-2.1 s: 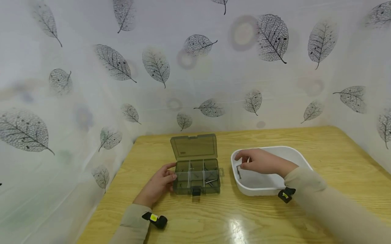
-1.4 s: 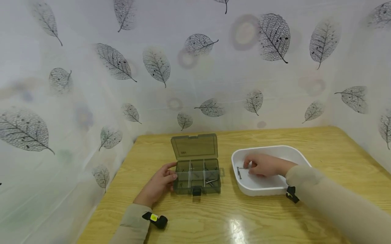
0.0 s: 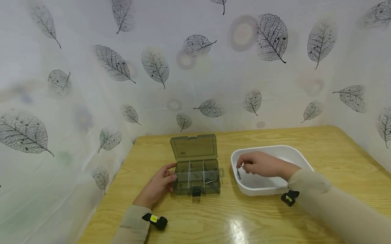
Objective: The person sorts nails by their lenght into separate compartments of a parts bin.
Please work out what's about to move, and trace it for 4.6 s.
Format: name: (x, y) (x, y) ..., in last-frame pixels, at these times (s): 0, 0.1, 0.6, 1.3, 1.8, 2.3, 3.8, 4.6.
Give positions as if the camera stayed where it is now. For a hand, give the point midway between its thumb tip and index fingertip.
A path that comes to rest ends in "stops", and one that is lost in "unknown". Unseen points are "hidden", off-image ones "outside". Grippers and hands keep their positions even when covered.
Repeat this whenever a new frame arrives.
metal nail: (239, 167) (237, 166) (219, 167) (199, 171) (199, 183) stops
right hand: (241, 168) (239, 167) (219, 167) (198, 171) (200, 170) (214, 164) (244, 177) (246, 175)

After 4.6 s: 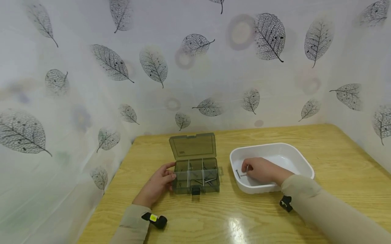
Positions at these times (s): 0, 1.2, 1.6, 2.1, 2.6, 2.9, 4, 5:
metal nail: (243, 176) (228, 163) (211, 162) (198, 159) (191, 167) stops
right hand: (245, 174) (228, 164) (210, 162) (197, 159) (200, 160) (206, 159) (238, 172) (242, 174)

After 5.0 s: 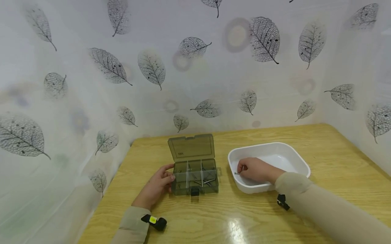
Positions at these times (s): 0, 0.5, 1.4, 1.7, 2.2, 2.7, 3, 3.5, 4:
metal nail: (237, 174) (239, 173) (228, 165) (214, 168) (190, 172) (180, 174) (180, 184) stops
left hand: (174, 171) (174, 171) (174, 171) (174, 171) (174, 171) (174, 171) (174, 171) (171, 163) (169, 149)
right hand: (240, 174) (242, 174) (228, 165) (213, 168) (189, 172) (180, 173) (190, 168) (213, 152) (214, 141)

